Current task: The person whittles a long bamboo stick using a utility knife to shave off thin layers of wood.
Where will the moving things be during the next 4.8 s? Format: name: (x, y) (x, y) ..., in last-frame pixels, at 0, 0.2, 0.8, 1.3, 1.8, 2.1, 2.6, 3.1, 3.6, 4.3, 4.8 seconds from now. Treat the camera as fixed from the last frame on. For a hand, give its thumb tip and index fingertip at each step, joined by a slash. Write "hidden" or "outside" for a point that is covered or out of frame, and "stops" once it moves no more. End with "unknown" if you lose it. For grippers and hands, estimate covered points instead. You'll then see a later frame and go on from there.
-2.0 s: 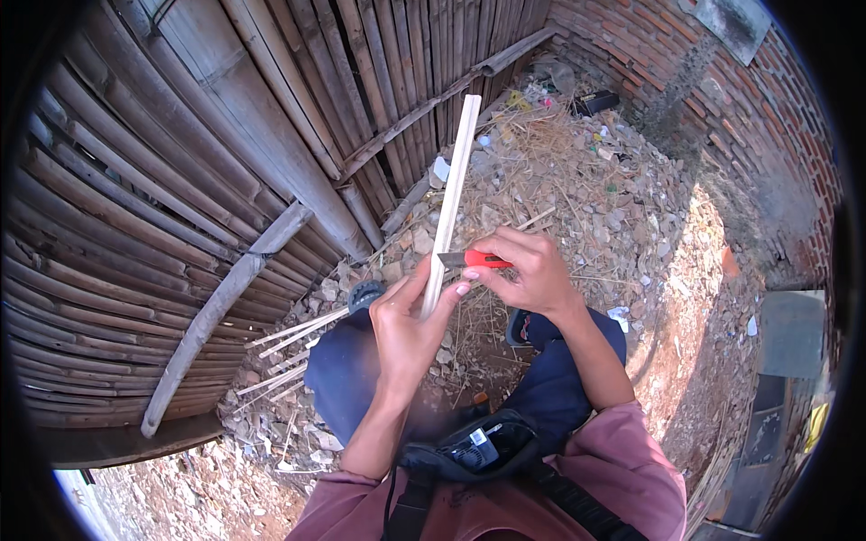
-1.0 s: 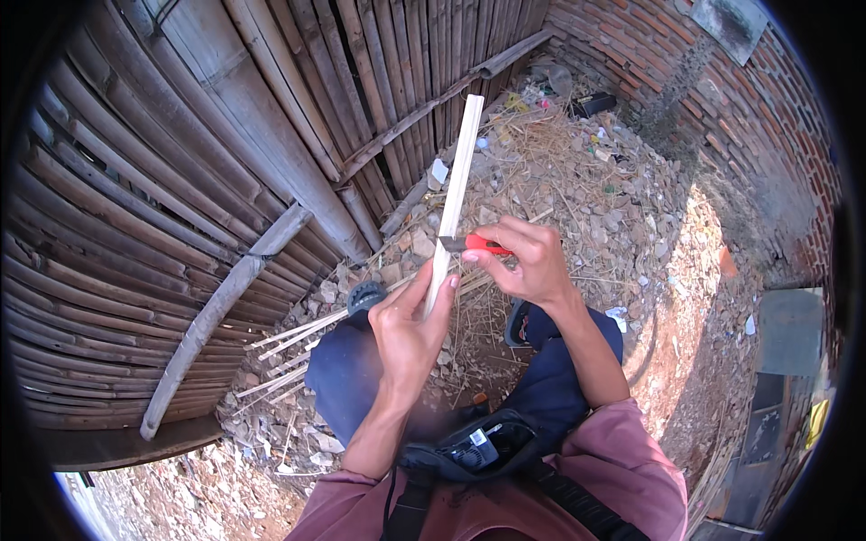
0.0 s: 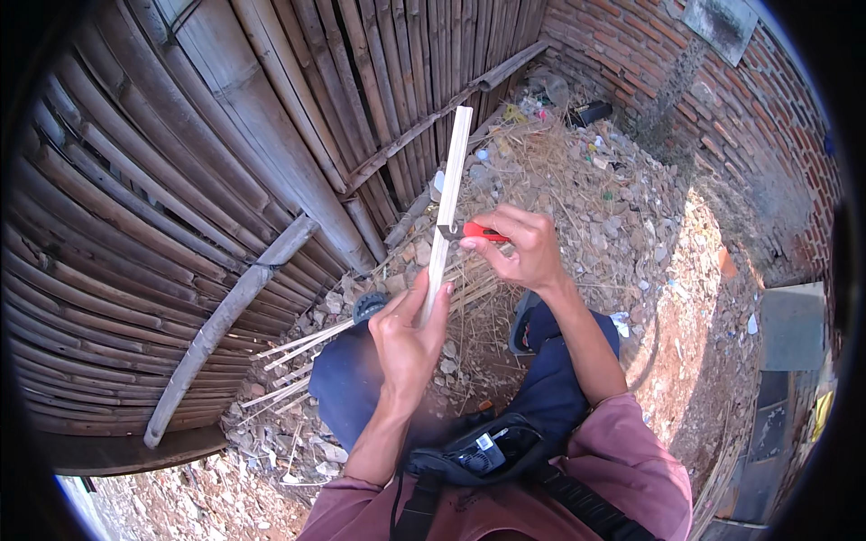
long bamboo stick: (441, 239) (438, 239) (439, 242) (478, 258) (463, 263) (458, 266) (459, 265) (458, 262) (458, 262) (471, 273) (469, 275)
red utility knife: (484, 233) (482, 226) (491, 193) (571, 126) (538, 207) (526, 238) (538, 226) (547, 206) (500, 243) (522, 224) (519, 226)
left hand: (445, 288)/(424, 264) (443, 287)/(421, 263) (446, 289)/(423, 267) (472, 308)/(455, 286) (447, 287)/(468, 285) (444, 279)/(468, 290) (445, 279)/(469, 289) (455, 284)/(470, 288) (447, 283)/(467, 277) (453, 290)/(481, 299) unknown
right hand: (464, 246)/(474, 226) (463, 239)/(472, 221) (471, 199)/(480, 185) (555, 121)/(557, 124) (524, 195)/(521, 212) (516, 216)/(523, 210) (520, 211)/(517, 198) (527, 204)/(528, 196) (482, 253)/(491, 233) (491, 231)/(492, 228) (491, 232)/(491, 229)

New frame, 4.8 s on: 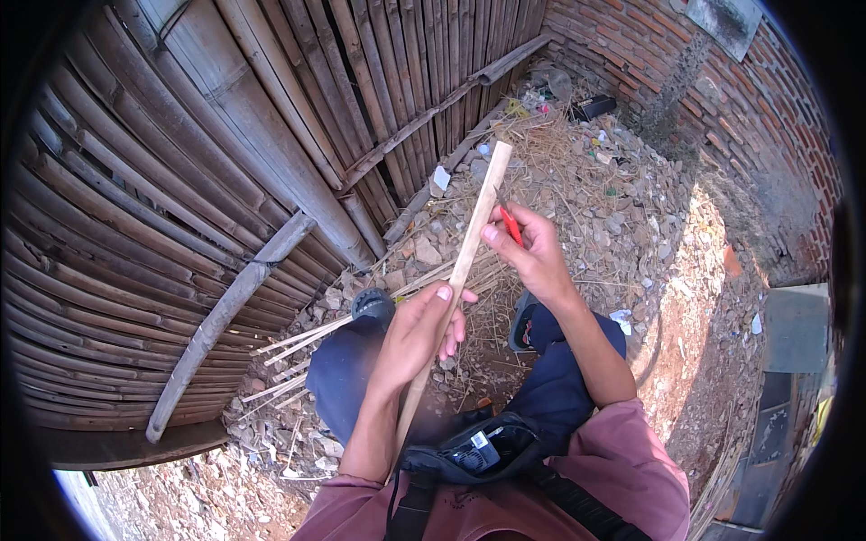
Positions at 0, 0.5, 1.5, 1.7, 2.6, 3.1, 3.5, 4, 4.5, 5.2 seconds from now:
long bamboo stick: (460, 273) (458, 273) (449, 278) (443, 275) (434, 278) (439, 278) (468, 271) (472, 268) (433, 248) (438, 238)
red utility knife: (511, 223) (511, 224) (502, 237) (495, 243) (468, 266) (478, 260) (514, 219) (521, 212) (482, 249) (477, 251)
right hand: (482, 229)/(483, 226) (485, 229)/(483, 228) (474, 245)/(469, 233) (475, 254)/(467, 240) (452, 281)/(455, 256) (450, 278)/(456, 251) (482, 225)/(481, 226) (500, 214)/(495, 213) (459, 260)/(472, 241) (457, 264)/(468, 246)

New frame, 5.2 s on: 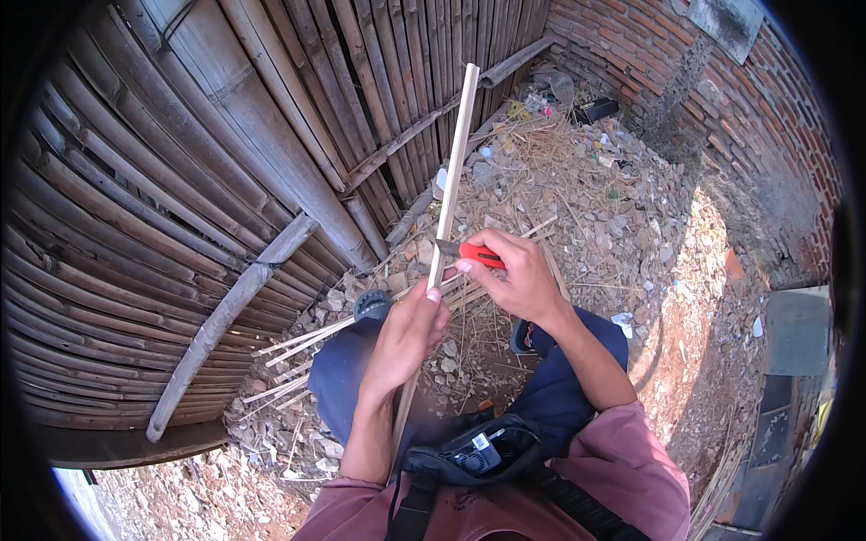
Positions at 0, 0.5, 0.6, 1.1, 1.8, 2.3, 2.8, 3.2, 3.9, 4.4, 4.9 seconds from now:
red utility knife: (480, 254) (467, 270) (466, 270) (470, 266) (465, 277) (467, 276) (470, 272) (473, 271) (475, 263) (473, 267) (482, 255)
left hand: (435, 290)/(455, 283) (447, 292)/(456, 288) (446, 289)/(455, 295) (447, 286)/(444, 272) (447, 290)/(451, 288) (448, 289)/(449, 284) (448, 289)/(447, 278) (452, 293)/(451, 282) (454, 287)/(448, 270) (453, 287)/(449, 273) (457, 288)/(442, 265)
right hand: (460, 267)/(471, 249) (450, 282)/(461, 266) (451, 285)/(461, 268) (456, 278)/(465, 262) (452, 290)/(460, 273) (453, 289)/(460, 271) (451, 282)/(464, 266) (457, 283)/(467, 265) (461, 274)/(466, 257) (460, 277)/(467, 262) (464, 269)/(472, 253)

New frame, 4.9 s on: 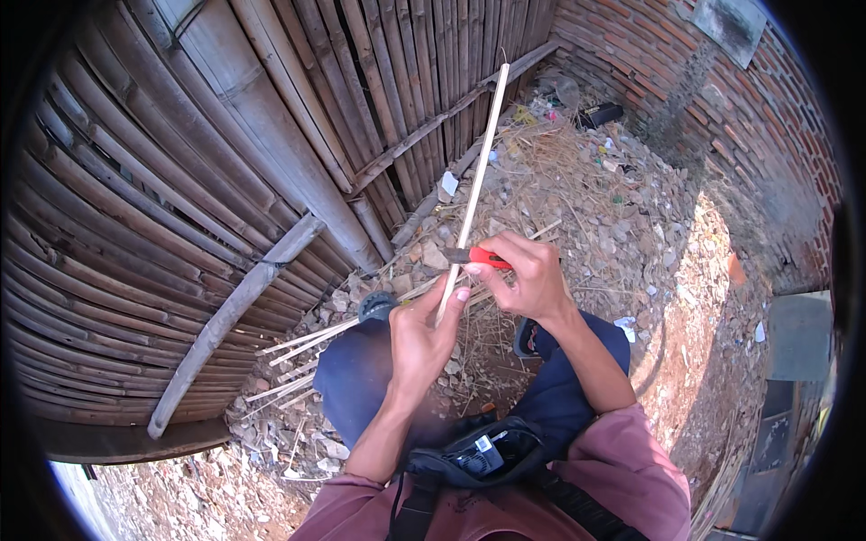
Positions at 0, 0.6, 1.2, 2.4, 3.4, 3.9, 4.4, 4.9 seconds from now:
long bamboo stick: (463, 238) (462, 237) (458, 235) (458, 323) (457, 246) (489, 263) (479, 262) (468, 260)
red utility knife: (489, 257) (488, 253) (487, 252) (555, 165) (543, 240) (538, 232) (530, 227) (520, 241)
left hand: (463, 289)/(448, 266) (461, 291)/(446, 269) (457, 292)/(440, 270) (447, 398)/(436, 378) (450, 243)/(481, 276) (474, 277)/(499, 306) (475, 288)/(485, 293) (463, 282)/(478, 295)
right hand: (470, 270)/(479, 255) (472, 264)/(479, 248) (468, 262)/(478, 247) (538, 156)/(539, 156) (531, 220)/(536, 232) (510, 219)/(496, 209) (494, 225)/(490, 213) (484, 241)/(482, 224)

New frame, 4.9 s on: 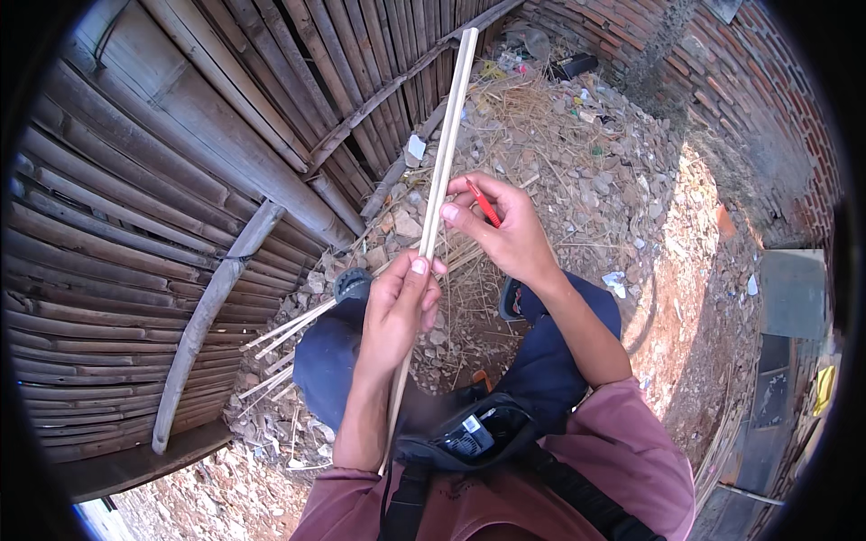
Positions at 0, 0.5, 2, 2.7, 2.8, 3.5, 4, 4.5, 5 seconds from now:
long bamboo stick: (429, 234) (421, 219) (412, 213) (411, 215) (411, 215) (409, 216) (401, 218) (415, 224) (420, 236)
red utility knife: (486, 207) (450, 228) (434, 252) (435, 254) (435, 252) (433, 245) (430, 240) (465, 184) (490, 132)
left hand: (425, 259)/(444, 271) (421, 259)/(438, 262) (415, 261)/(426, 263) (418, 262)/(422, 266) (419, 262)/(423, 267) (417, 252)/(414, 262) (414, 248)/(406, 255) (421, 260)/(415, 273) (427, 269)/(414, 282)
right hand: (444, 211)/(441, 191) (428, 243)/(432, 217) (425, 264)/(422, 239) (427, 266)/(423, 244) (427, 265)/(425, 242) (426, 258)/(427, 236) (415, 251)/(423, 233) (442, 187)/(454, 179) (470, 129)/(478, 127)

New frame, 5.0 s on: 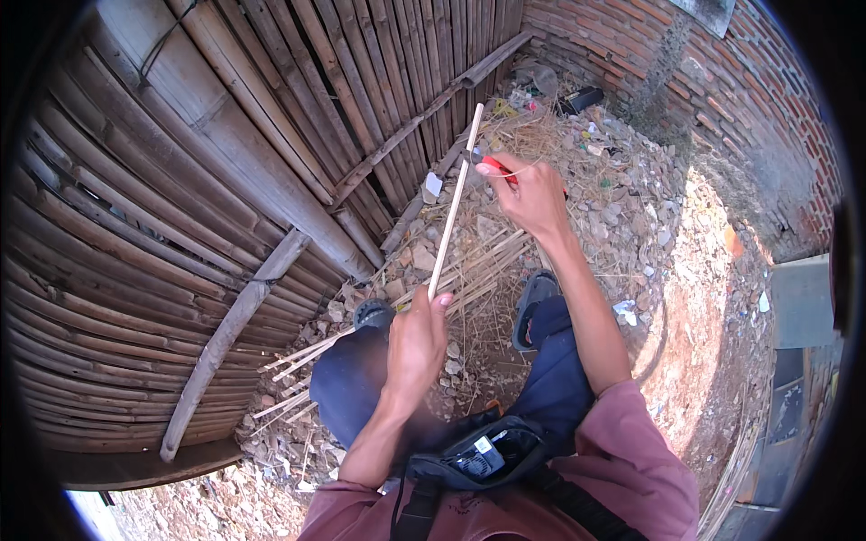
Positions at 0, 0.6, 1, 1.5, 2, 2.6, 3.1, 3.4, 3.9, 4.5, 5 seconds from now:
long bamboo stick: (438, 264) (439, 283) (452, 288) (453, 294) (463, 284) (451, 265) (441, 240) (445, 241) (444, 241) (435, 239) (436, 242)
red utility knife: (501, 169) (538, 179) (541, 187) (524, 197) (536, 194) (552, 190) (467, 294) (463, 299) (465, 290) (458, 302) (461, 291)
left hand: (444, 294)/(432, 306) (438, 310)/(436, 328) (439, 304)/(462, 339) (440, 305)/(471, 329) (444, 384)/(441, 371) (428, 331)/(430, 343) (429, 323)/(433, 333) (437, 324)/(439, 330) (437, 324)/(438, 333) (422, 324)/(429, 328) (429, 328)/(425, 332)
right hand: (483, 167)/(490, 165) (529, 151)/(530, 183) (537, 146)/(503, 148) (501, 178)/(481, 161) (512, 167)/(500, 157) (558, 156)/(530, 157) (448, 315)/(460, 292) (445, 317)/(456, 295) (448, 305)/(458, 287) (439, 318)/(449, 296) (443, 307)/(452, 285)

